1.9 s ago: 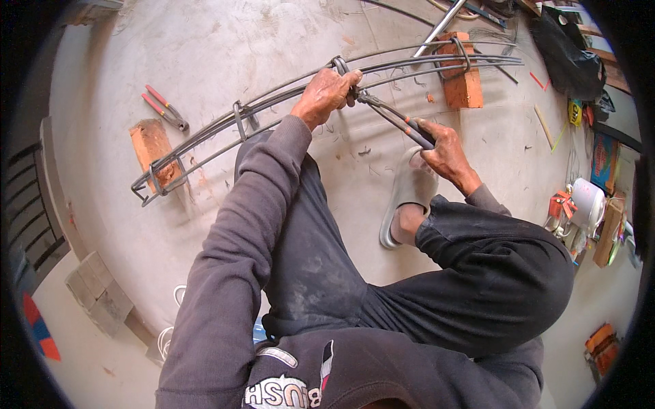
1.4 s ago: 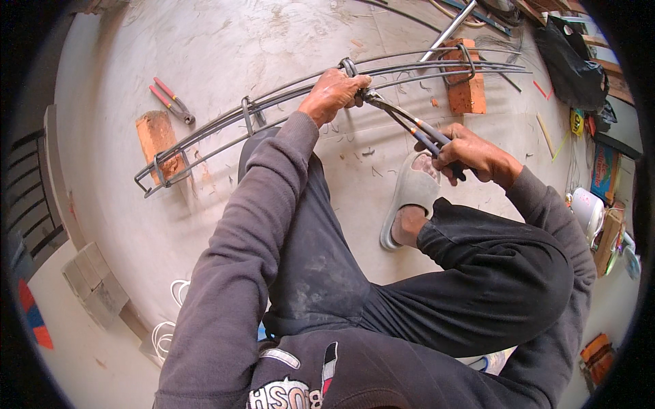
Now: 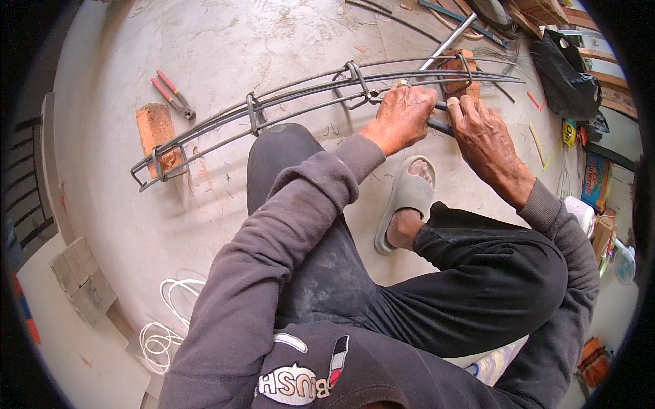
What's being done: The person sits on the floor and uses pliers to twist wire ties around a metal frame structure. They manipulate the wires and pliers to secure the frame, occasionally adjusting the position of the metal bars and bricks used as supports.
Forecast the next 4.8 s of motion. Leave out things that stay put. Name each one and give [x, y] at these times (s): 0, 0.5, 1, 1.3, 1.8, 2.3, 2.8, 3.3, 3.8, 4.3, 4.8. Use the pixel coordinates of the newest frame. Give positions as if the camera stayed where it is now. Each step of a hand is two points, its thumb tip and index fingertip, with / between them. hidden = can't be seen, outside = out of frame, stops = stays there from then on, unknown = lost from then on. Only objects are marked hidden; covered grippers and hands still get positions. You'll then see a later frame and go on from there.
dark-handled pincer pliers: [420, 107] [428, 118] [426, 113] [426, 118] [428, 116] [424, 127] [420, 136] [424, 144] [429, 132] [422, 138] [421, 137]
left hand: [418, 114]/[422, 106] [426, 129]/[437, 98] [423, 109]/[428, 105] [428, 123]/[437, 104] [432, 115]/[439, 107] [427, 133]/[434, 119] [423, 143]/[429, 132] [419, 142]/[425, 134] [364, 93]/[352, 94] [369, 84]/[345, 110] [366, 93]/[358, 108]
right hand: [462, 123]/[459, 109] [465, 145]/[460, 150] [469, 126]/[459, 105] [466, 150]/[456, 141] [464, 141]/[462, 107] [456, 154]/[453, 145] [452, 167]/[433, 166] [458, 167]/[439, 164] [461, 155]/[449, 130] [436, 152]/[436, 127] [428, 86]/[417, 89]

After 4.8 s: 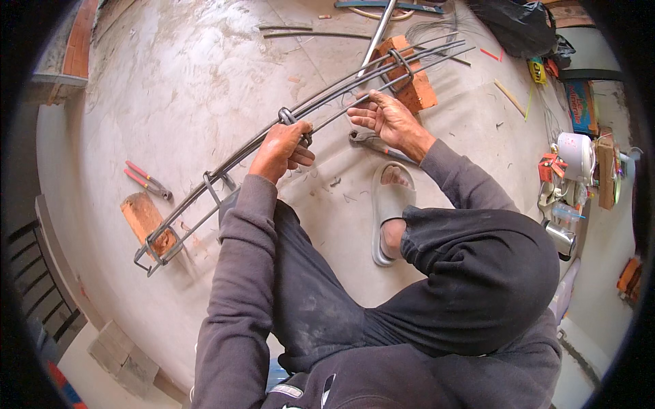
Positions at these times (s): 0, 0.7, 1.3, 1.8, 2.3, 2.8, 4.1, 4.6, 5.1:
steel rebar cage frame: [279, 134] [281, 130] [283, 140] [288, 135] [297, 128] [277, 137] [287, 126] [278, 123] [254, 135]
left hand: [310, 125]/[309, 142] [309, 126]/[310, 129] [319, 127]/[320, 133] [321, 121]/[304, 129] [179, 169]/[178, 163] [143, 258]/[136, 251] [132, 248]/[133, 247] [138, 258]/[138, 255] [131, 245]/[130, 242]
right hand: [371, 91]/[362, 98] [371, 92]/[361, 97] [378, 94]/[369, 99] [385, 90]/[376, 94] [389, 86]/[380, 90] [391, 84]/[382, 89] [369, 119]/[375, 132] [278, 96]/[261, 97] [259, 109]/[265, 108]

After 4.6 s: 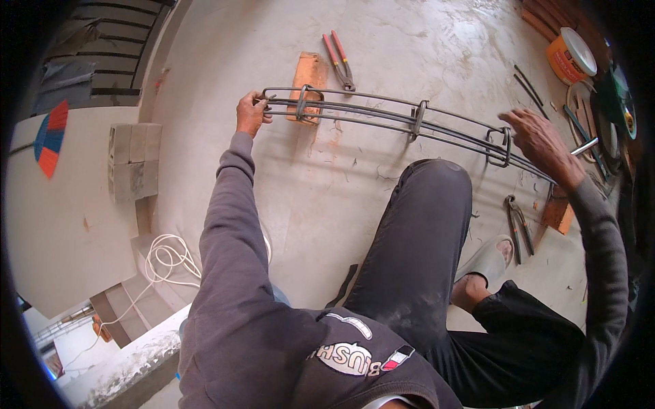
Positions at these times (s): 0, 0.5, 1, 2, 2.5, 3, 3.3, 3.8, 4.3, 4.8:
steel rebar cage frame: [471, 135] [468, 128] [471, 126] [469, 125] [468, 123] stops
left hand: [265, 100]/[267, 99] [270, 86]/[270, 83] [276, 85]/[275, 80] [277, 77]/[275, 74] [279, 73]/[279, 74] [278, 71]/[278, 72] [279, 72]/[280, 72] [286, 71]/[280, 73] [287, 70]/[280, 72] [277, 77]/[282, 85]
right hand: [519, 132]/[508, 118] [488, 118]/[491, 123] [492, 115]/[492, 119] [491, 118]/[492, 123] [477, 108]/[478, 106] [467, 105]/[463, 109] [469, 107]/[462, 108] [469, 109]/[460, 106] [467, 106]/[460, 103] [468, 102]/[461, 102]

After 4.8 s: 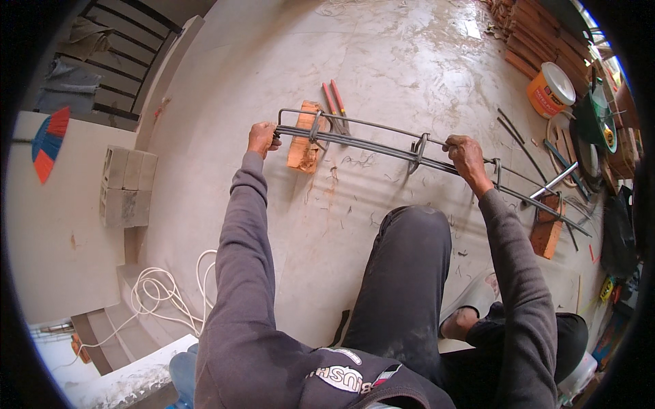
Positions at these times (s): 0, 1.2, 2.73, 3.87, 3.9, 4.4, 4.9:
steel rebar cage frame: [453, 164] [455, 167] [472, 169] stops
looped bundle of thin tie wire: hidden [579, 219] [579, 219] [579, 219] [579, 219] [576, 229] [579, 261]
left hand: [274, 122]/[279, 131] [402, 139]/[402, 129] [495, 220]/[498, 219] [490, 220]/[493, 216] [490, 220]/[493, 217] [492, 224]/[494, 217] [537, 261]/[529, 260]
right hand: [453, 148]/[447, 149] [532, 280]/[528, 273] [514, 252]/[515, 246] [550, 257]/[551, 253] [550, 257]/[550, 253] [544, 264]/[546, 260] [538, 304]/[537, 299]

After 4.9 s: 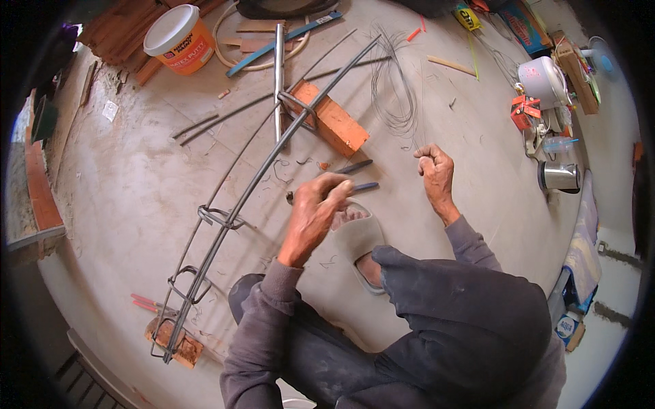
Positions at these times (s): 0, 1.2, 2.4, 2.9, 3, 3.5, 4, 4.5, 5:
looped bundle of thin tie wire: [394, 92] [398, 128] [400, 138] [399, 136] [398, 136] [397, 134] [397, 130] [380, 123] [375, 110]
left hand: [349, 184]/[349, 183] [378, 159]/[380, 163] [386, 171]/[389, 175] [384, 173]/[390, 176] [383, 170]/[388, 173] [387, 174]/[389, 176] [388, 166]/[390, 168] [387, 159]/[386, 162] [423, 150]/[415, 159]
right hand: [425, 160]/[418, 158] [438, 254]/[437, 251] [395, 171]/[395, 170] [393, 173]/[396, 174] [395, 173]/[398, 174] [389, 181]/[391, 182] [405, 252]/[408, 253] [493, 251]/[493, 256] [591, 181]/[580, 190]

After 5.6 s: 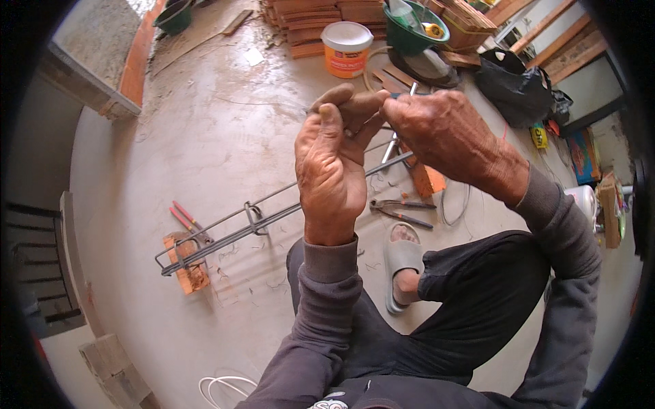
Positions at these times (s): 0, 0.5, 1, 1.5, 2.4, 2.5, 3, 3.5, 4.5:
few long strands of tie wire: [353, 105] [320, 142] [346, 150] [345, 164] [384, 182] [383, 182] [383, 191] [378, 186] [369, 187]
left hand: [323, 106]/[347, 90] [240, 138]/[253, 124] [252, 136]/[267, 132] [260, 130]/[278, 127] [355, 125]/[371, 142] [351, 122]/[370, 144] [364, 129]/[380, 151] [378, 132]/[395, 150] [367, 131]/[375, 138]
right hand: [398, 117]/[400, 116] [403, 140]/[403, 133] [477, 174]/[475, 179] [454, 247]/[452, 250] [341, 133]/[306, 107] [341, 134]/[306, 109] [351, 138]/[329, 130] [370, 120]/[366, 112] [373, 112]/[386, 113]

